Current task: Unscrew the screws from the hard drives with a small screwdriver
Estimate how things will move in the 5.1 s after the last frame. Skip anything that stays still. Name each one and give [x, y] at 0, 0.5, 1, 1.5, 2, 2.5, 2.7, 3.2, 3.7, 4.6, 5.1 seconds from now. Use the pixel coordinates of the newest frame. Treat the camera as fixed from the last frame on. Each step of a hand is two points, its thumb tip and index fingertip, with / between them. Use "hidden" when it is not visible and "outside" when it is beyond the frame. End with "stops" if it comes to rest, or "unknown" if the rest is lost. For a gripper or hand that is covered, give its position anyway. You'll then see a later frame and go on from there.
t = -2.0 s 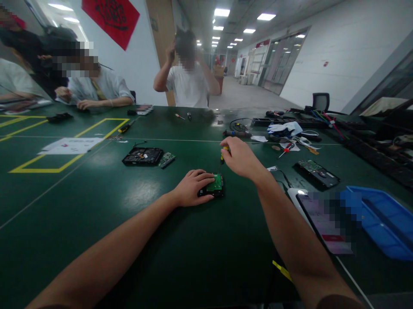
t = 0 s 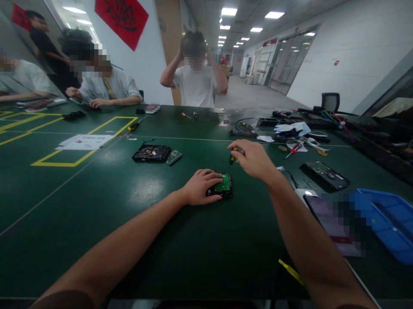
right hand: [234, 151]/[228, 151] [234, 152]/[225, 149] [231, 151]/[227, 149] [232, 151]/[227, 149] [228, 152]/[227, 151] [225, 151]/[225, 151] [225, 152]/[223, 154] [229, 150]/[227, 152] stops

